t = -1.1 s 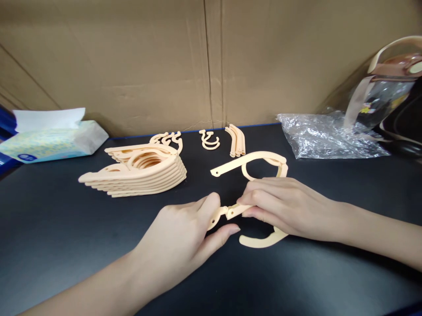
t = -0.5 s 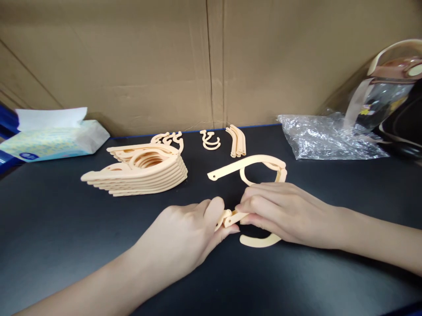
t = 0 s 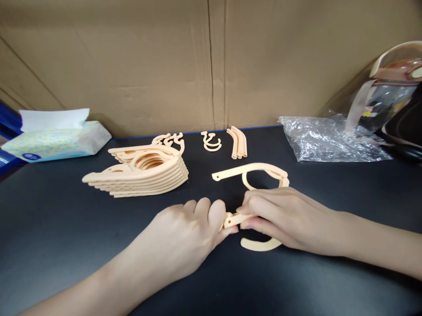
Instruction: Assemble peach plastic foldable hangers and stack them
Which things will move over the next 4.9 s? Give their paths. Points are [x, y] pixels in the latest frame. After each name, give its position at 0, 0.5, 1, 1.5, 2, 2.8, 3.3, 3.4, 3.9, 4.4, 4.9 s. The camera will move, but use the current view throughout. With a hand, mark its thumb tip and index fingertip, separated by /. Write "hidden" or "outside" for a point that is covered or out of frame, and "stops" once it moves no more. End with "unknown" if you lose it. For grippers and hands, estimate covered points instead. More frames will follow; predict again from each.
peach folding hanger body with hook: [280, 177] [280, 179] [280, 180] [279, 177] [277, 176] [264, 184] [268, 182] [268, 183] [268, 183] [262, 183] [260, 183]
peach notched hanger arm piece: [224, 224] [228, 221] hidden hidden hidden [191, 233] [228, 188] [232, 194] [234, 195] [235, 203] [234, 208]
left hand: [230, 220]/[209, 232] [228, 225]/[208, 235] [229, 227]/[207, 238] [232, 228]/[212, 234] [232, 231]/[215, 237] [216, 258]/[215, 268] [207, 213]/[231, 217] [203, 212]/[232, 215] [213, 214]/[232, 220] [232, 232]/[231, 224] [225, 220]/[235, 217]
right hand: [243, 218]/[252, 226] [243, 223]/[254, 231] [243, 224]/[256, 234] [244, 221]/[256, 231] [249, 227]/[246, 220] [250, 180]/[239, 171] [251, 171]/[244, 163] [252, 170]/[245, 162] [252, 171]/[245, 160] [255, 169]/[244, 161] [253, 173]/[241, 167]

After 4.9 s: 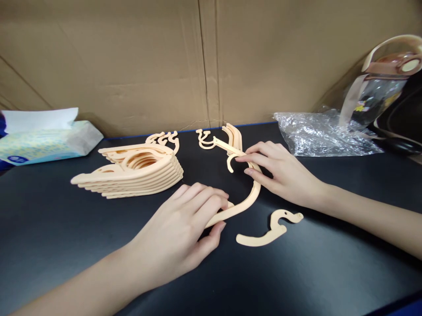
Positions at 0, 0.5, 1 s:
peach notched hanger arm piece: [228, 205] [218, 189] [217, 185]
left hand: [220, 218]/[229, 214] [210, 204]/[213, 208] [211, 203]/[217, 199]
right hand: [247, 169]/[236, 164] [243, 180]/[234, 178] [242, 185]/[232, 182]

